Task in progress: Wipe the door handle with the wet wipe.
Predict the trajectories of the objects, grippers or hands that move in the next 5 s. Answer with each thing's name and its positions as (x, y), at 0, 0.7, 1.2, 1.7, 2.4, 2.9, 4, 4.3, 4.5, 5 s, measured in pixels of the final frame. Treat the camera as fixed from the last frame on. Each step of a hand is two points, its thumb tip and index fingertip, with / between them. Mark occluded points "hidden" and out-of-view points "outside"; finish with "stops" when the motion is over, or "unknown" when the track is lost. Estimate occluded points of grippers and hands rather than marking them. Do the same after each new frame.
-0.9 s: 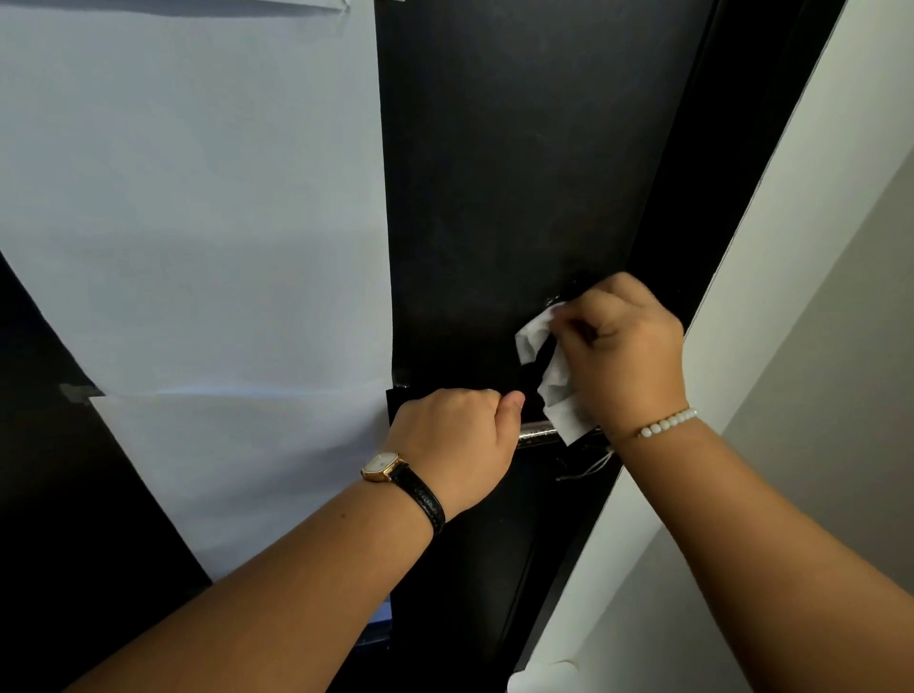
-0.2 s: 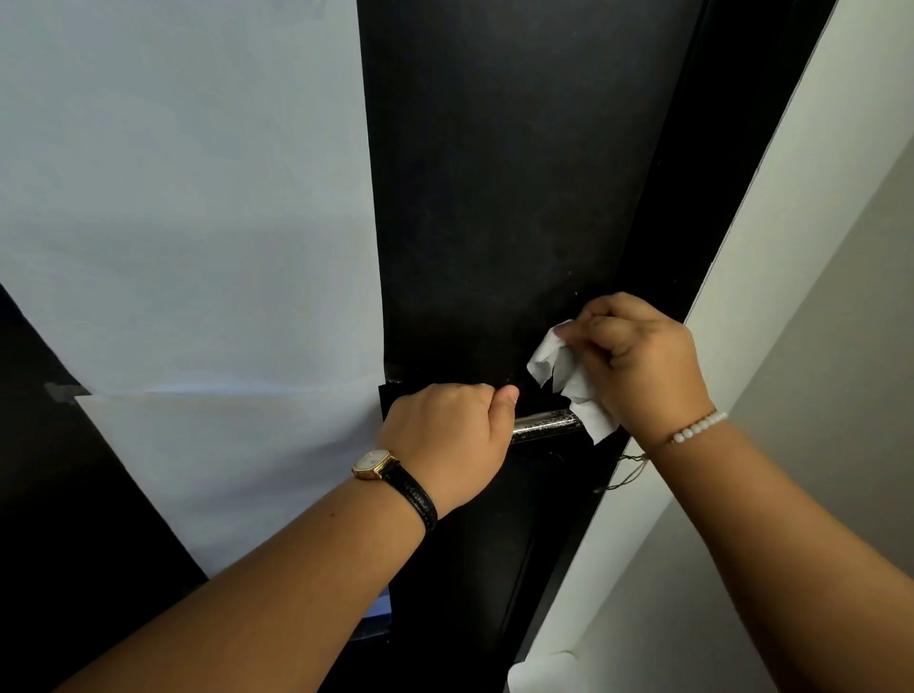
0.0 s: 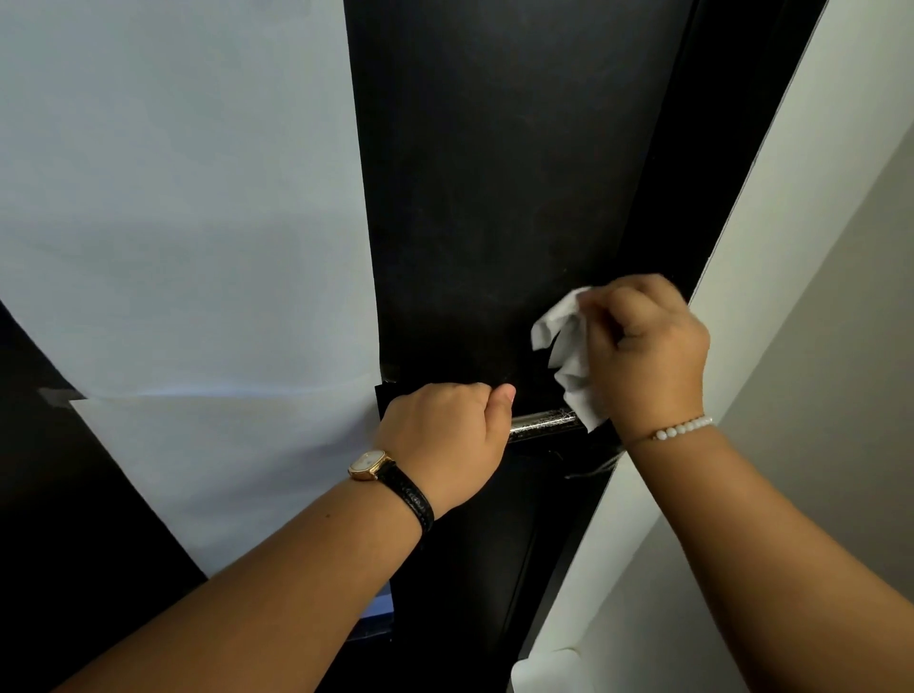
white wet wipe: (570, 349) (552, 368) (549, 372) (577, 416) (539, 336) (582, 347) (543, 417) (506, 391) (516, 385) (546, 402)
left hand: (510, 378)/(485, 430) (509, 379)/(485, 429) (509, 377)/(485, 432) (507, 380)/(485, 432) (508, 383)/(487, 431) (508, 380)/(485, 429) (514, 432)/(534, 434) (516, 405)/(521, 400) (505, 399)/(500, 384) (466, 425)/(473, 397)
right hand: (596, 304)/(583, 299) (555, 362)/(556, 348) (550, 364)/(561, 371) (573, 384)/(566, 396) (526, 376)/(520, 384) (593, 379)/(574, 346) (552, 427)/(528, 418) (506, 431)/(484, 392) (531, 445)/(511, 380) (532, 422)/(527, 387)

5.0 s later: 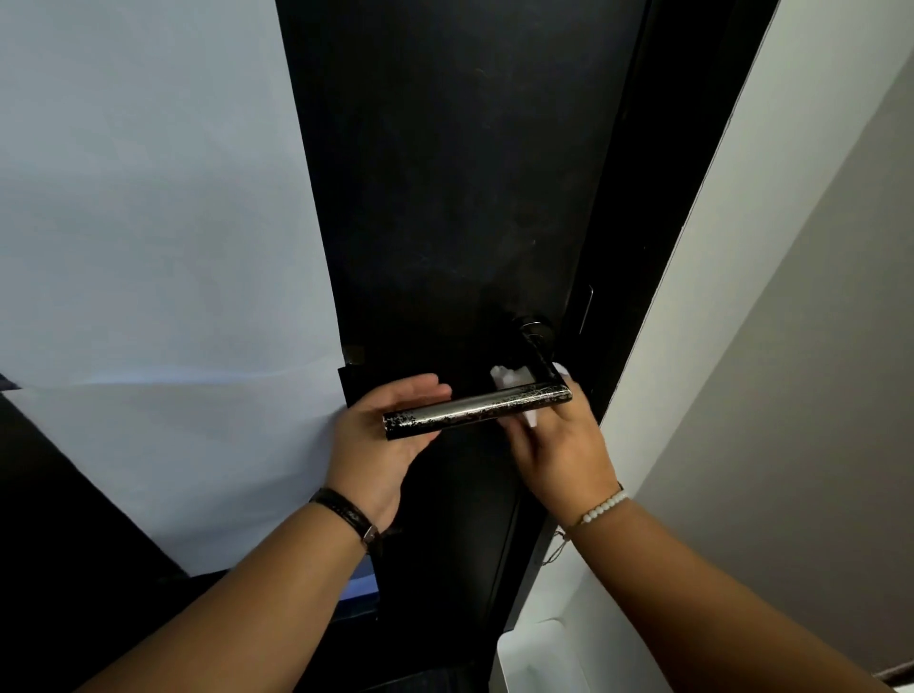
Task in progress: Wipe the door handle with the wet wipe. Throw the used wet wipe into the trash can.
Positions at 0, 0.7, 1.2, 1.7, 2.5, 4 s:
white wet wipe: (520, 381) (546, 333) (538, 323) (518, 352) (531, 367) (593, 654)
left hand: (436, 406)/(442, 378) (398, 359)/(429, 356) (398, 359)/(429, 356) (396, 355)/(428, 353) (415, 328)/(428, 317) (579, 637)/(585, 607)
right hand: (505, 402)/(500, 366) (560, 346)/(555, 338) (552, 323)/(549, 324) (552, 354)/(519, 356) (560, 373)/(536, 368) (624, 645)/(604, 640)

